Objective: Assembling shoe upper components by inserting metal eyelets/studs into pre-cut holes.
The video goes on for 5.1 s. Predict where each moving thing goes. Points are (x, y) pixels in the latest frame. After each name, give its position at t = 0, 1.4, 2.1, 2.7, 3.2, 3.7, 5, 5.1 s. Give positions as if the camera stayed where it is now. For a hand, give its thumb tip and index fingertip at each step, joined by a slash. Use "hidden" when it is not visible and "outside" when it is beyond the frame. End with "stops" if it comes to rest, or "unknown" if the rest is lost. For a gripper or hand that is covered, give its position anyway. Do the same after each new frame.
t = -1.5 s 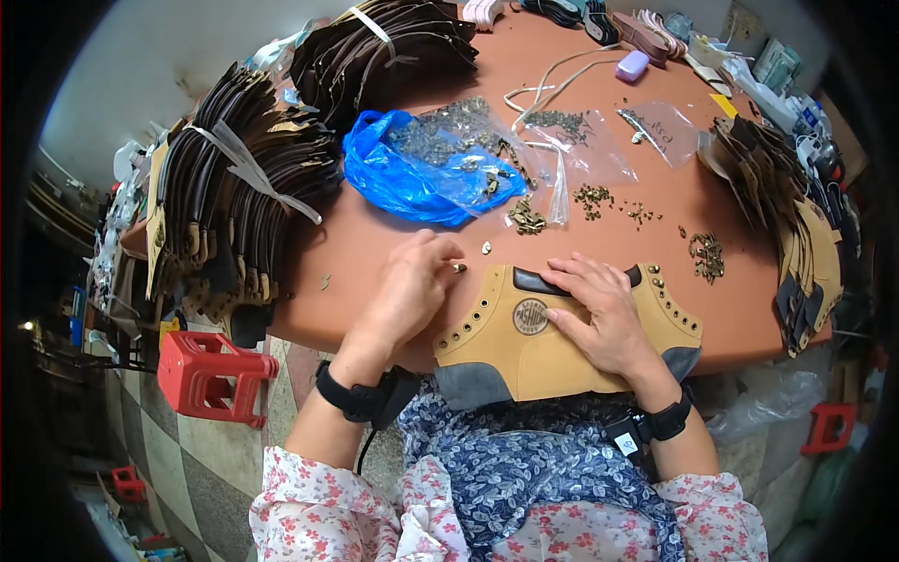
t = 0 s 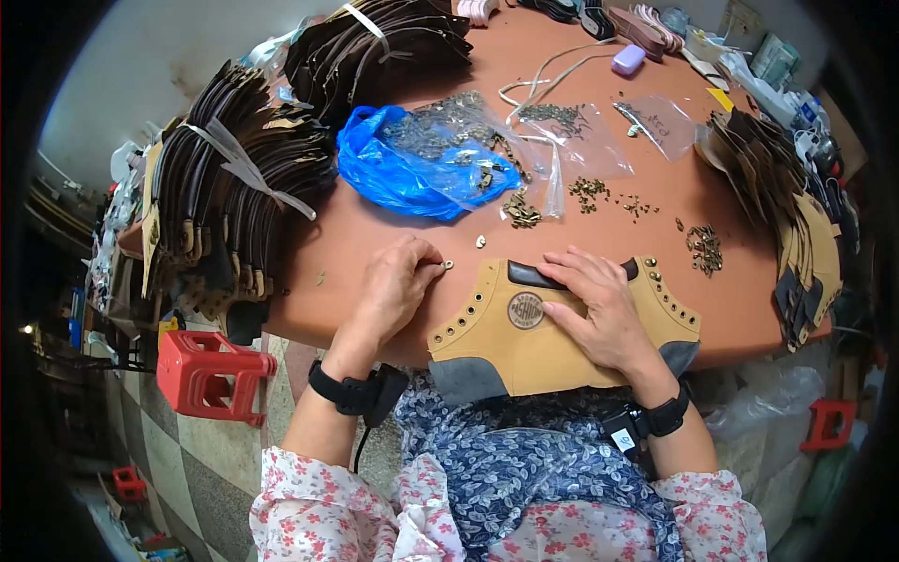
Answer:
small brass lace hook: (447, 264) (493, 267) (493, 268) (492, 267) (492, 266) (492, 266) hidden hidden
left hand: (437, 266)/(438, 259) (481, 269)/(484, 262) (483, 290)/(487, 266) (482, 295)/(487, 266) (479, 296)/(484, 267) (479, 296)/(485, 268) (492, 292)/(493, 265) (494, 292)/(494, 265)
right hand: (549, 310)/(546, 268) (534, 308)/(508, 270) (532, 308)/(508, 273) (621, 239)/(608, 215) (673, 216)/(672, 211) (633, 210)/(635, 207) (510, 268)/(516, 261) (509, 268)/(516, 260)

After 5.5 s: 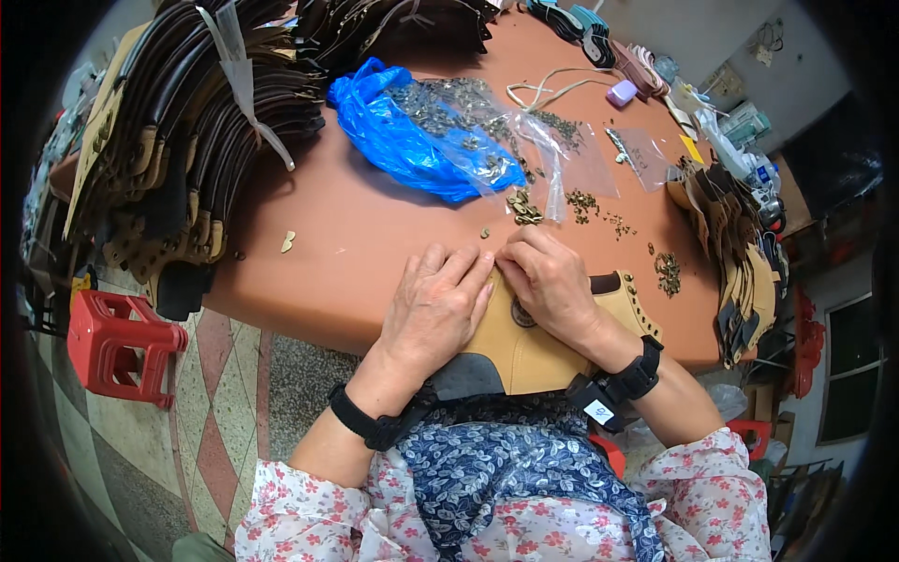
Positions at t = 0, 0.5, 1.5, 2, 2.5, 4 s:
small brass lace hook: hidden hidden hidden hidden (490, 216) (478, 275)
left hand: (484, 286)/(489, 256) (481, 286)/(486, 258) (477, 278)/(481, 252) (499, 225)/(502, 217) (485, 222)/(486, 211) (469, 279)/(476, 268)
right hand: (503, 262)/(507, 257) (502, 275)/(503, 268) (542, 281)/(538, 263) (533, 284)/(532, 266) (531, 282)/(529, 266) (520, 318)/(518, 272)

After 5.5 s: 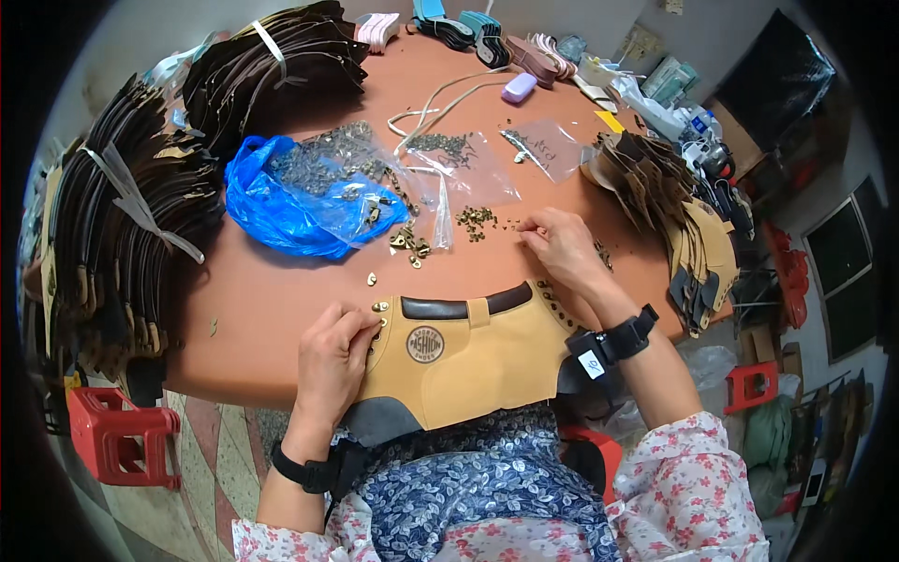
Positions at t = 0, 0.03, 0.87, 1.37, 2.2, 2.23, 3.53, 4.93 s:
right hand: (526, 235)/(525, 228) (522, 233)/(521, 226) (491, 234)/(492, 231) (511, 229)/(508, 226) (458, 276)/(460, 272) (442, 293)/(442, 289) (397, 312)/(395, 306) (399, 318)/(394, 313)

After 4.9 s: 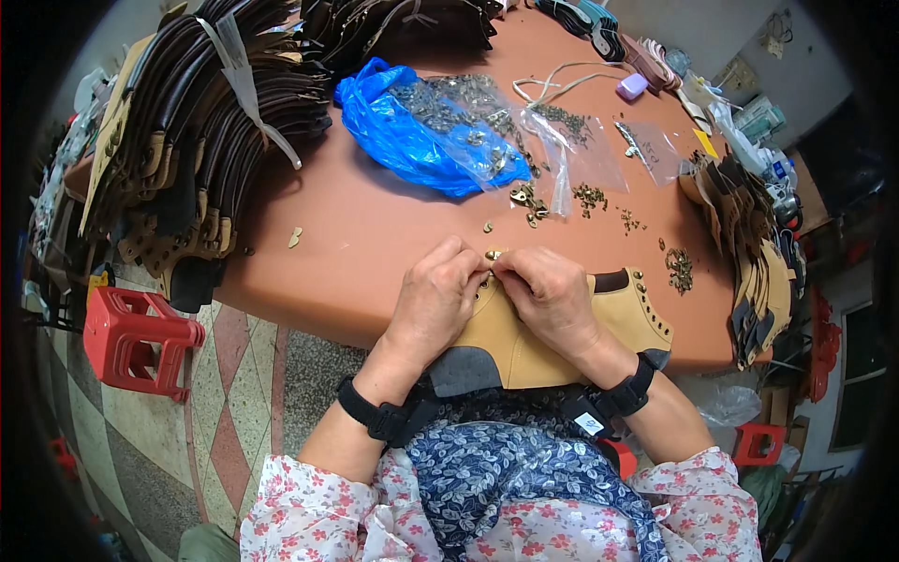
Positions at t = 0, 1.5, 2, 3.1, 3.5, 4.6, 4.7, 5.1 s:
left hand: (482, 273)/(482, 265) (480, 271)/(482, 265) (480, 270)/(482, 264) (486, 278)/(490, 249) (475, 280)/(480, 252) (473, 284)/(473, 249) (473, 286)/(475, 251) (472, 283)/(481, 252)
right hand: (502, 273)/(500, 266) (503, 270)/(509, 266) (500, 273)/(504, 270) (548, 316)/(555, 279) (537, 312)/(543, 276) (617, 301)/(630, 275) stops

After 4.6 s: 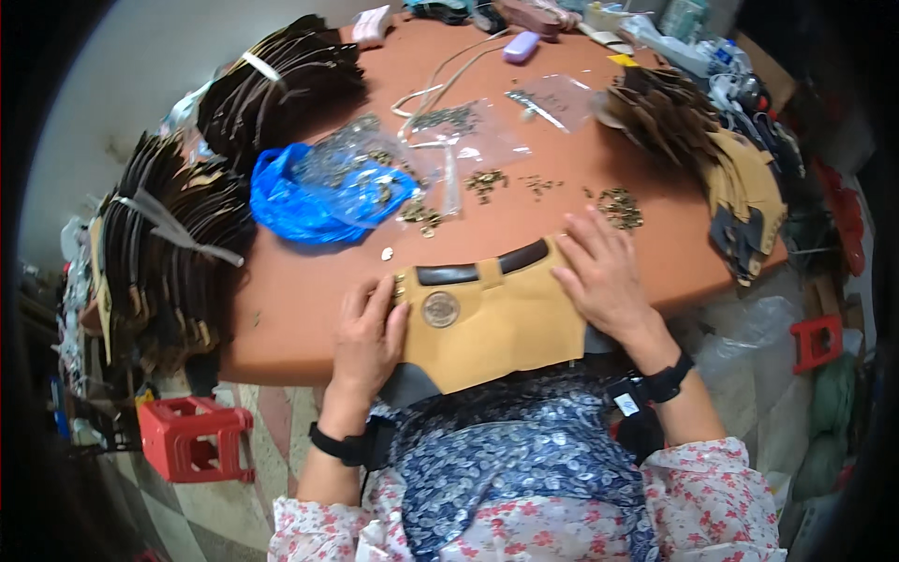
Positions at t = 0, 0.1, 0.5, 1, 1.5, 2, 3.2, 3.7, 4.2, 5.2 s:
tan leather shoe upper with round logo: (494, 318) (490, 319) (490, 317) (491, 321) (486, 320) (496, 317) (482, 335) (763, 142) (743, 192) (746, 189)
left hand: (401, 307)/(389, 277) (402, 309)/(391, 278) (401, 306)/(397, 278) (402, 306)/(397, 278) (401, 308)/(397, 280) (404, 313)/(398, 286) (354, 308)/(345, 273) (359, 308)/(350, 281) (359, 310)/(353, 289) (371, 311)/(362, 291)
right hand: (557, 270)/(563, 238) (556, 270)/(561, 238) (562, 273)/(566, 239) (564, 283)/(570, 251) (561, 284)/(565, 253) (565, 281)/(566, 249) (475, 299)/(499, 273) (808, 136)/(803, 146) (754, 161)/(764, 148) (724, 41)/(721, 44)

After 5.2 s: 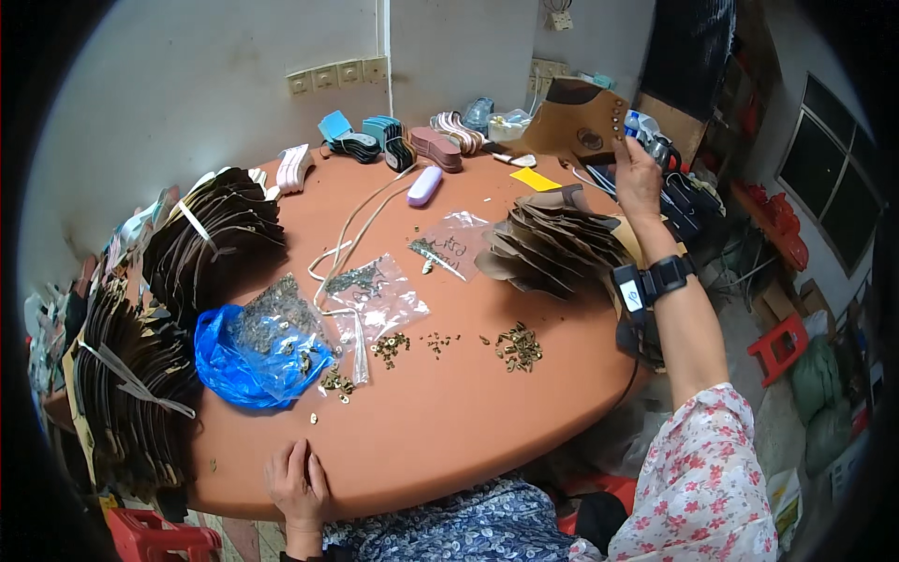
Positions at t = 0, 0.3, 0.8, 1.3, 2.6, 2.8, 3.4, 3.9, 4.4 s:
tan leather shoe upper with round logo: (573, 124) (570, 174) (397, 498) (393, 479) (414, 493) (433, 530) (347, 528) (390, 480) (389, 471)
left hand: (310, 459)/(301, 443) (317, 454)/(305, 437) (308, 501)/(302, 444) (339, 516)/(334, 504) outside outside/(354, 559) (321, 557)/(335, 536) (386, 558)/(401, 543) (450, 487)/(417, 429)
right hand: (612, 140)/(610, 142) (636, 213)/(620, 200) (496, 428)/(475, 431) (478, 455)/(461, 459) (494, 488)/(481, 468) (495, 521)/(477, 496) (439, 532)/(424, 500) (432, 433)/(424, 412) (468, 395)/(467, 383)

